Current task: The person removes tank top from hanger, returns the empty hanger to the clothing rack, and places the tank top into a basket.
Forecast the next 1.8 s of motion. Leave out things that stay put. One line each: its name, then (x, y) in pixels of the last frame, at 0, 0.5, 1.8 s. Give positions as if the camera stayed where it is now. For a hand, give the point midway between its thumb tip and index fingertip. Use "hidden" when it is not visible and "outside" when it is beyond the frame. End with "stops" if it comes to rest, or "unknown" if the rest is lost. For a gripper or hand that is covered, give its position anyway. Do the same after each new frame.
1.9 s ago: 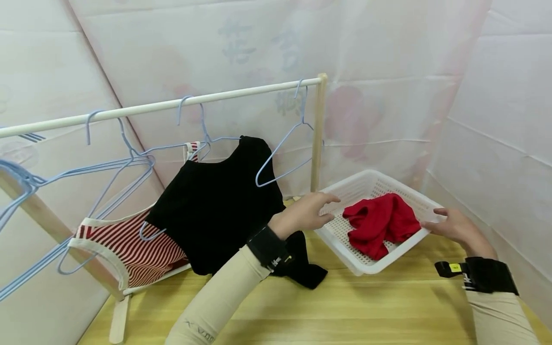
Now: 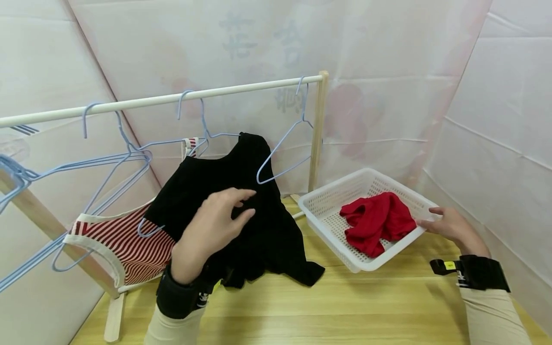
black top: (248, 228) (248, 228) (245, 208)
light blue wire hanger: (208, 149) (208, 149) (220, 133)
left hand: (257, 205) (218, 150) (216, 125)

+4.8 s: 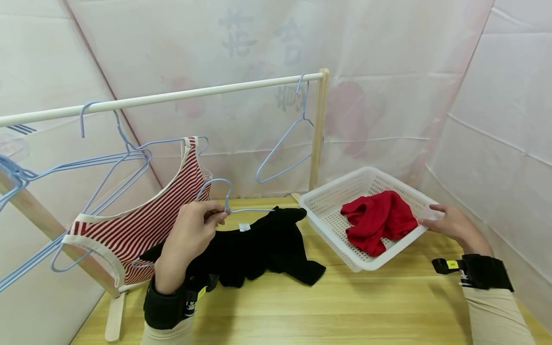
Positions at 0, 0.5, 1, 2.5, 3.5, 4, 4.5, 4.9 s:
light blue wire hanger: (228, 218) (229, 221) (228, 221) (235, 224) (238, 226) (228, 225) (219, 221) (207, 218)
left hand: (229, 217) (229, 219) (227, 219) (235, 221) (243, 223) (234, 220) (223, 218) (213, 215)
right hand: (435, 214) (440, 208) (391, 197) (295, 227) (294, 228) (297, 226) (301, 225) (305, 222)

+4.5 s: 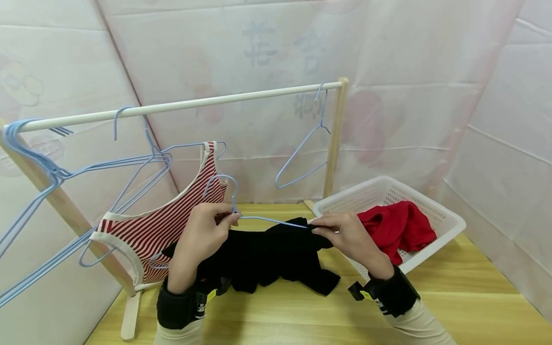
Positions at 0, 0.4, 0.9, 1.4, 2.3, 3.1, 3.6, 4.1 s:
light blue wire hanger: (236, 224) (225, 221) (222, 218) (220, 216) (220, 214) (243, 211) (244, 208) (251, 202)
left hand: (241, 221) (230, 218) (226, 215) (224, 214) (223, 211) (241, 206) (244, 201) (251, 195)
right hand: (317, 231) (321, 229) (326, 224) (326, 225) (327, 227) (307, 249) (298, 259) (293, 270)

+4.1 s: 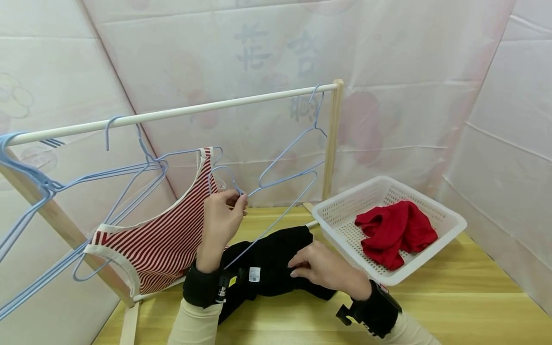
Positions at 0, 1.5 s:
black top: (272, 267) (274, 283)
light blue wire hanger: (248, 208) (264, 169)
left hand: (248, 200) (269, 152)
right hand: (293, 276) (309, 281)

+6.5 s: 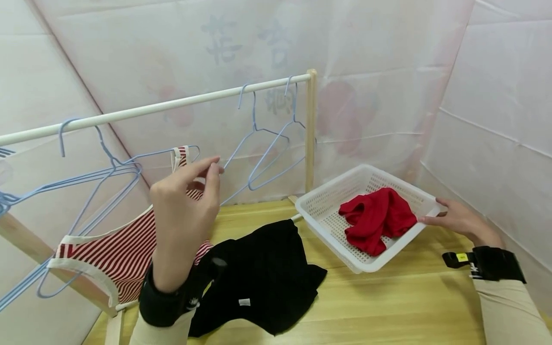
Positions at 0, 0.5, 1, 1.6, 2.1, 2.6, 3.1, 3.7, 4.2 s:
black top: (259, 278) (259, 278) (259, 278) (263, 278) (266, 276) (268, 273) (268, 264) (271, 254) hidden
left hand: (221, 165) (258, 224) (258, 248) (263, 260) (264, 268) (267, 255) (273, 242) (275, 229) unknown

